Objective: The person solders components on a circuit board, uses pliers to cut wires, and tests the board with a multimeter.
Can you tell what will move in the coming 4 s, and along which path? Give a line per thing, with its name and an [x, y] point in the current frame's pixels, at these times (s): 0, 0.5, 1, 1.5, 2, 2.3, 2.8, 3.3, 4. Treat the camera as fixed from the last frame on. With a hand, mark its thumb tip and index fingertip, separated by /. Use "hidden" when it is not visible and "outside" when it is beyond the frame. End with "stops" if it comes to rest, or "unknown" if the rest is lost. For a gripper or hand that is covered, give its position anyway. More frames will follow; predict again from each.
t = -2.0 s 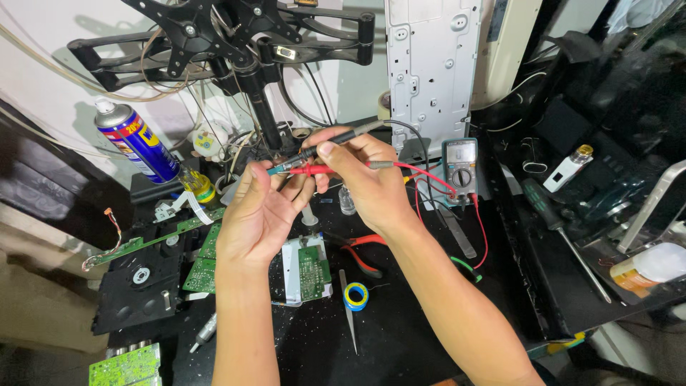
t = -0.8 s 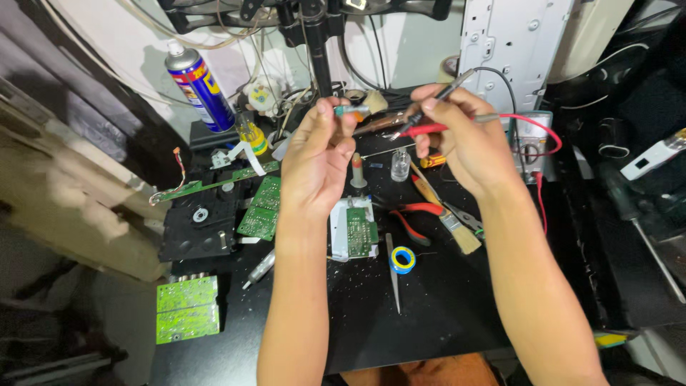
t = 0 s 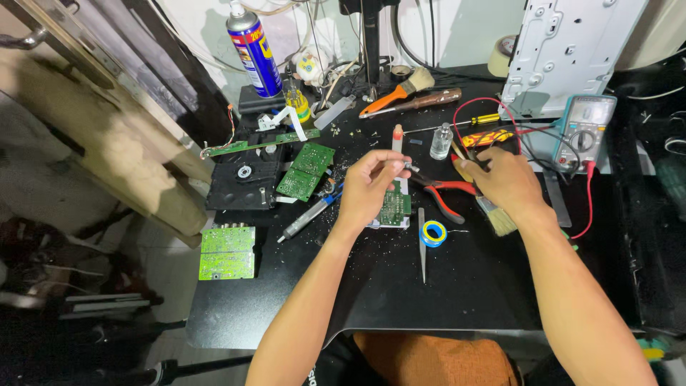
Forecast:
red and black multimeter probes: [463, 159] [462, 176] stops
small teal potentiometer: [407, 166] [407, 175] [426, 162] [431, 164] [420, 158] [408, 140] [390, 157] [393, 159] [392, 164]
small green circuit board with jacks: [393, 206] [393, 206] [395, 205] [392, 205] [369, 157] [365, 150] [372, 155] [369, 158] [373, 160]
left hand: [400, 160]/[405, 156] [402, 173]/[402, 170] [408, 235]/[405, 183] [402, 239]/[403, 183] [339, 144]/[380, 137] [320, 137]/[381, 133] [346, 143]/[391, 139] [378, 158]/[399, 149] [382, 165]/[393, 149]
right hand: [461, 164]/[481, 161] [409, 185]/[411, 171] [435, 160]/[428, 149] [438, 157]/[432, 152] [422, 163]/[436, 140] [408, 148]/[423, 117] [396, 164]/[403, 144] [399, 169]/[406, 149] [394, 175]/[401, 153]

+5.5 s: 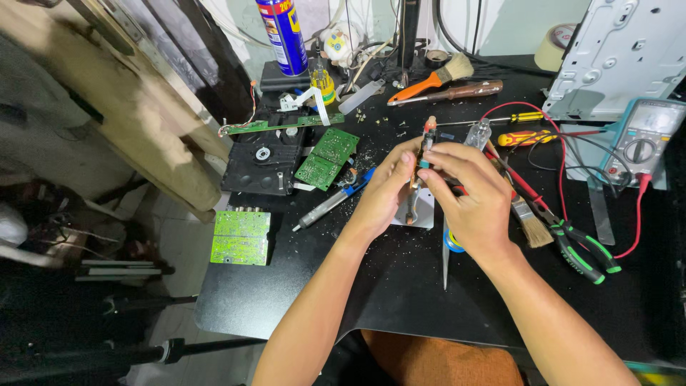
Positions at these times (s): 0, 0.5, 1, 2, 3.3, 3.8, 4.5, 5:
small green circuit board with jacks: [419, 159] [421, 155] [396, 151] [416, 165] [416, 165] [415, 163] [416, 164] [420, 166]
left hand: [407, 154]/[430, 142] [412, 162]/[423, 130] [416, 161]/[392, 134] [417, 155]/[415, 151] [416, 153]/[413, 153] [416, 153]/[410, 145] [419, 154]/[412, 151] [409, 154]/[416, 141]
right hand: [422, 174]/[432, 154] [425, 175]/[439, 160] [416, 184]/[425, 157] [444, 165]/[440, 147] [446, 160]/[438, 149] [446, 158]/[440, 147] [447, 159]/[443, 145] [455, 151]/[446, 142]

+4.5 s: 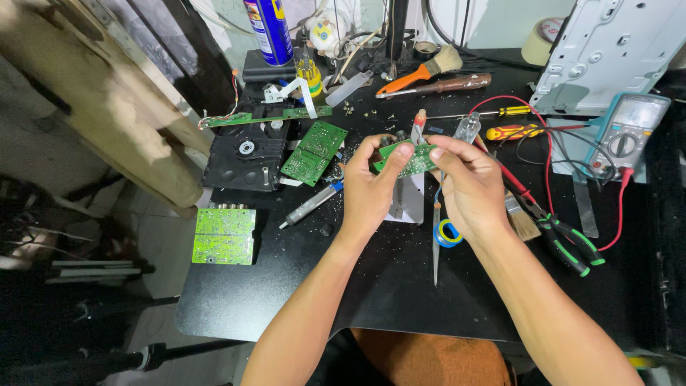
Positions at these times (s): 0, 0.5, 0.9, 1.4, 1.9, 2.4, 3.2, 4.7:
left hand: [409, 149]/[402, 147] [399, 150]/[406, 137] [397, 149]/[406, 137] [410, 157]/[411, 134] [417, 165]/[417, 136] [422, 169]/[423, 141] [401, 153]/[403, 134] [421, 167]/[422, 143]

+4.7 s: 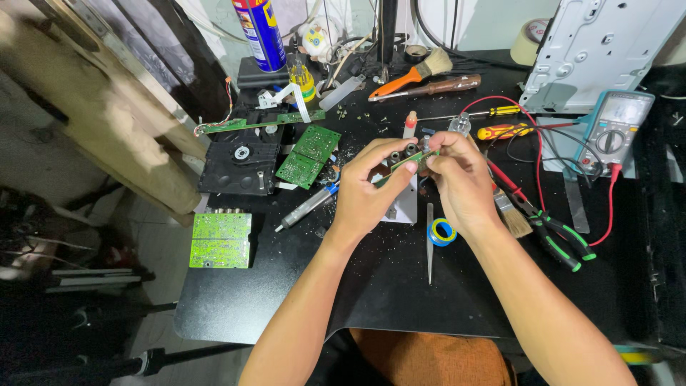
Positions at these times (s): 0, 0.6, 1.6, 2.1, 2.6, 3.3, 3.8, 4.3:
small green circuit board with jacks: [406, 165] [405, 164] [398, 165] [396, 185] [396, 185] [317, 212] stops
left hand: [413, 167]/[412, 143] [401, 156]/[402, 139] [390, 151]/[393, 139] [391, 171]/[377, 153] [389, 170]/[378, 155] [382, 173]/[385, 160] [335, 193]/[335, 177] [312, 237]/[313, 221]
right hand: [432, 160]/[432, 145] [431, 157]/[423, 142] [426, 156]/[420, 145] [414, 184]/[416, 172] [418, 178]/[420, 173] [446, 140]/[448, 133] [426, 151]/[430, 147] [356, 166]/[366, 154]

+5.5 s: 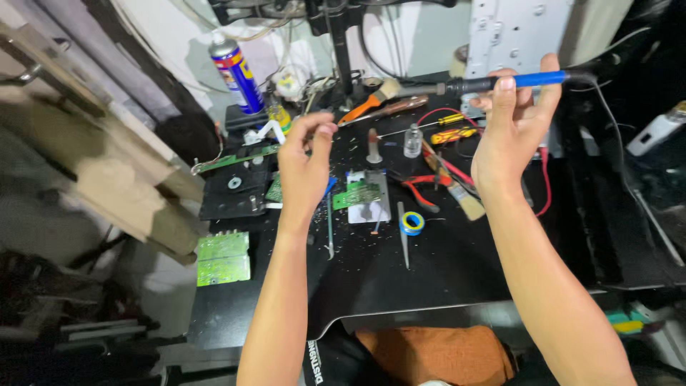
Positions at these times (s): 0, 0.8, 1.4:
small green circuit board with jacks: [357, 195] [396, 177] [389, 175]
blue-handled soldering iron: [488, 84] [478, 116] [465, 113]
left hand: [323, 127]/[326, 115] [395, 196]/[393, 162] [385, 192]/[392, 159]
right hand: [508, 80]/[543, 57] [487, 105]/[519, 80] [473, 99]/[484, 75]

